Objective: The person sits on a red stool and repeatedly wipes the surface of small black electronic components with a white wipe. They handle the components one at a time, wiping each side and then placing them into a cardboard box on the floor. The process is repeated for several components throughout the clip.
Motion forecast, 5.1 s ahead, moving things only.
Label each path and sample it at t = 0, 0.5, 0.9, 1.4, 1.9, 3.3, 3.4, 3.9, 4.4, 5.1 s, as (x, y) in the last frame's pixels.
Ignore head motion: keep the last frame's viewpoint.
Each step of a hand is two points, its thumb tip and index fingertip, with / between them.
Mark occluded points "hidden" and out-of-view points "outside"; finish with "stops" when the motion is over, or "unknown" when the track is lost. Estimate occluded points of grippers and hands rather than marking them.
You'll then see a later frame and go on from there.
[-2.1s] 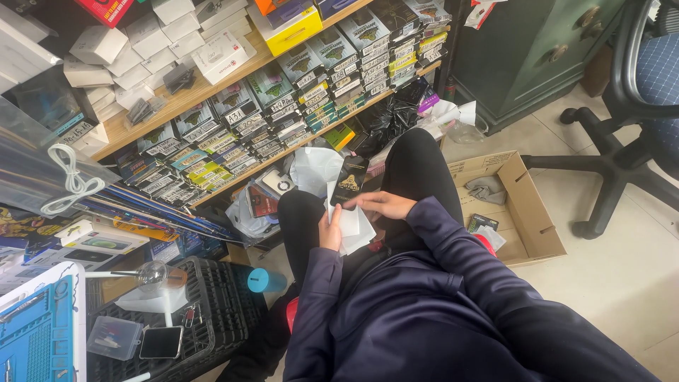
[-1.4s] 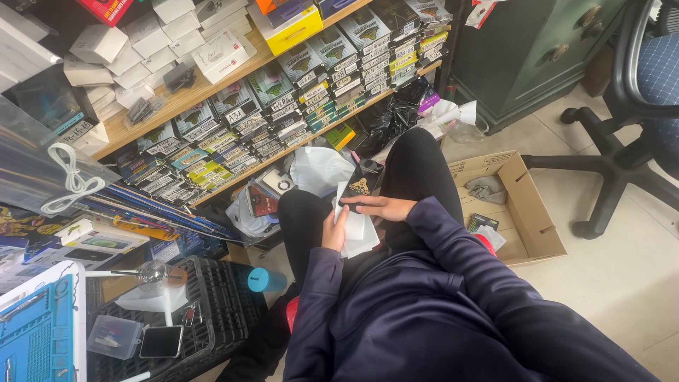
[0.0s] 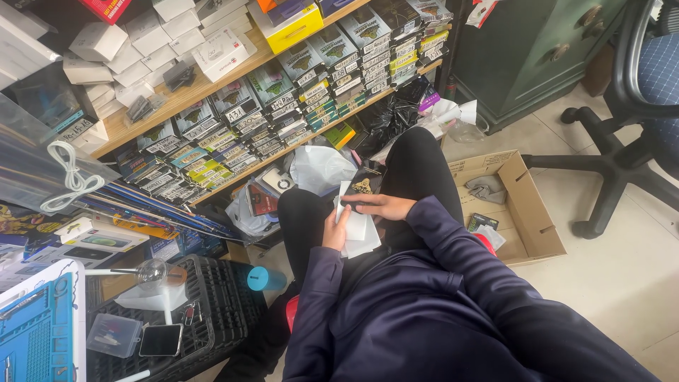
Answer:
single white paper sleeve: hidden hidden hidden hidden hidden (365, 227) (365, 227) (361, 225) (360, 220) (377, 178)
right hand: (355, 207)/(343, 199) (365, 182)/(367, 157) (357, 196)/(345, 189) (365, 183)/(367, 177) (359, 190)/(358, 189) (370, 180)/(371, 159) (370, 181)/(370, 161) (363, 190)/(358, 189) (363, 193)/(358, 186) (391, 155)/(389, 159)

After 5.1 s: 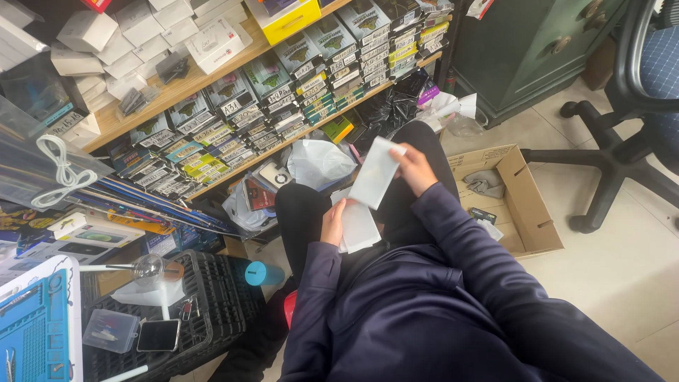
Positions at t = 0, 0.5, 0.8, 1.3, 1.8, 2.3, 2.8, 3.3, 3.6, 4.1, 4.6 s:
single white paper sleeve: (377, 173) (497, 144) (496, 204) (483, 234) hidden hidden hidden hidden hidden hidden hidden
black screen protector with gold print: hidden hidden hidden hidden hidden hidden hidden hidden (369, 177) (378, 163) (375, 163)
left hand: (346, 201)/(357, 202) (344, 202)/(358, 205) (344, 204)/(359, 208) (344, 204)/(359, 208) (346, 213)/(356, 203) (353, 209)/(351, 197) (352, 203)/(342, 190) (366, 209)/(364, 207) (367, 209)/(365, 207) (362, 206)/(362, 209) (351, 202)/(353, 212)
right hand: (391, 149)/(389, 153) (528, 140)/(525, 141) (517, 200)/(522, 200) (484, 242)/(488, 239) (486, 203)/(487, 197) (361, 180)/(359, 176) (366, 181)/(365, 169) (364, 184)/(365, 185) (376, 166)/(376, 169) (393, 150)/(388, 154) (394, 149)/(389, 150)

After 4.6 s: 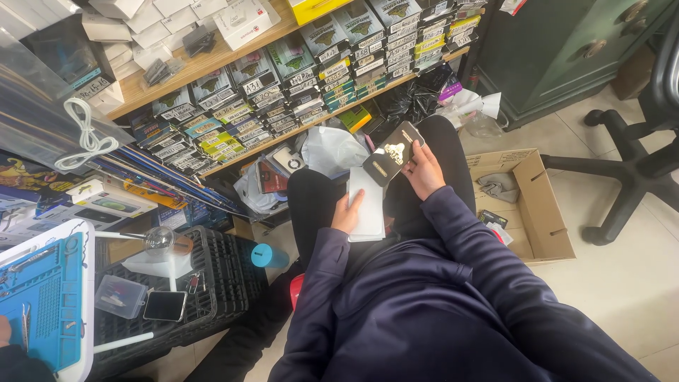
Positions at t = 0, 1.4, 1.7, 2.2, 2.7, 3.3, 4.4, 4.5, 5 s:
black screen protector with gold print: (394, 154) (376, 173) (375, 174) (377, 176) (376, 176) (365, 168) (378, 175) stops
left hand: (365, 190)/(367, 200) (358, 190)/(364, 193) (357, 191)/(363, 195) (362, 189)/(368, 193) (359, 189)/(365, 191) (350, 187)/(355, 191) (361, 187)/(367, 193) stops
right hand: (414, 140)/(409, 142) (380, 166)/(375, 150) (369, 185)/(361, 173) (377, 172)/(376, 149) (386, 164)/(387, 142) (371, 181)/(361, 187) (376, 173)/(369, 160) (368, 187)/(356, 179) (381, 164)/(380, 146)

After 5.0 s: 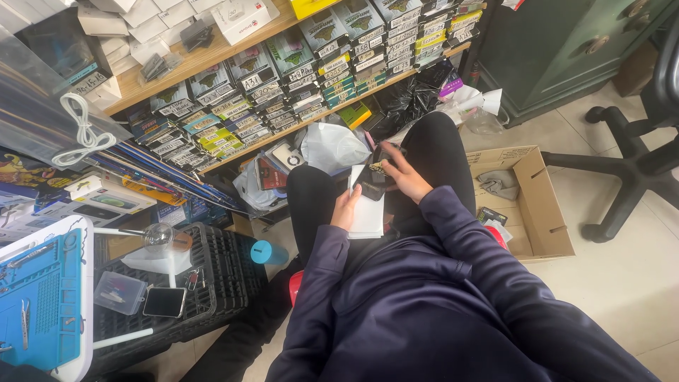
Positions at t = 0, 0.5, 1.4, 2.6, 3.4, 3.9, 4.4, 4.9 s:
black screen protector with gold print: (379, 171) (378, 171) (364, 163) (377, 170) (374, 168) (373, 167) (380, 172) (380, 172)
left hand: (361, 183)/(367, 190) (361, 183)/(367, 188) (347, 181)/(353, 182) (358, 185)/(366, 194) (357, 182)/(364, 196) (353, 183)/(360, 194) (362, 184)/(369, 196) (361, 184)/(367, 196)
right hand: (381, 160)/(380, 142) (380, 164)/(379, 144) (376, 169)/(365, 169) (369, 177)/(358, 171) (365, 189)/(354, 176) (368, 186)/(355, 174) (383, 160)/(389, 138) (380, 165)/(381, 143)

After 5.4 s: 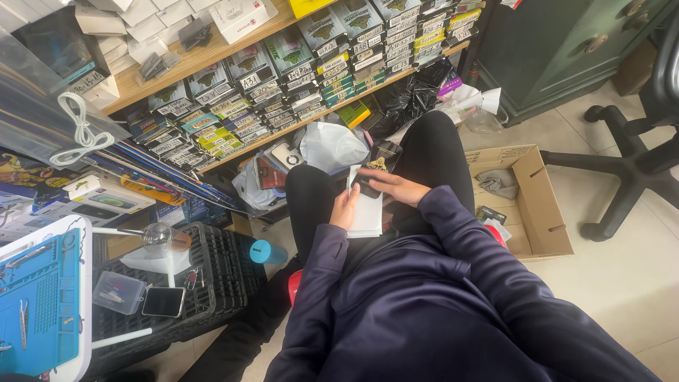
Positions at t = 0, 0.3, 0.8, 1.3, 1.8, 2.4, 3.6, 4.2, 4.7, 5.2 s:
black screen protector with gold print: (377, 169) (378, 170) (379, 169) (378, 168) (376, 167) (363, 163) (375, 166) stops
right hand: (368, 181)/(358, 170) (373, 168)/(373, 147) (378, 166)/(379, 144) (370, 176)/(359, 166) (366, 182)/(353, 179) (364, 189)/(353, 187) (367, 179)/(356, 173) (364, 192)/(354, 182) (374, 167)/(370, 145) (384, 155)/(387, 133)

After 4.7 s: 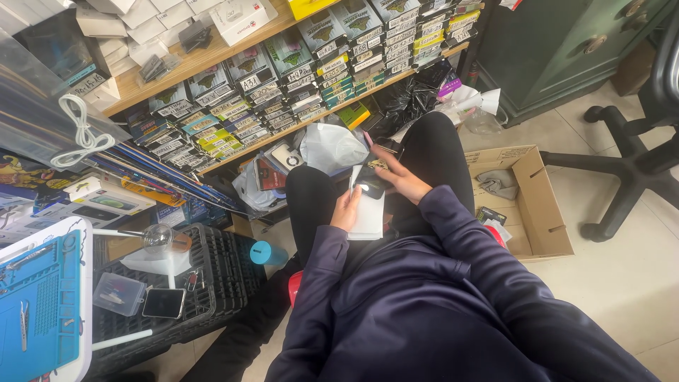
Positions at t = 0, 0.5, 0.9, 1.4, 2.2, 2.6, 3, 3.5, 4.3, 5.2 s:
right hand: (374, 167)/(370, 146) (384, 156)/(388, 134) (364, 188)/(354, 180) (375, 166)/(369, 150) (384, 156)/(390, 135) (364, 189)/(353, 181) (384, 156)/(389, 136) (369, 173)/(358, 166) (385, 155)/(393, 134) (379, 161)/(377, 156)

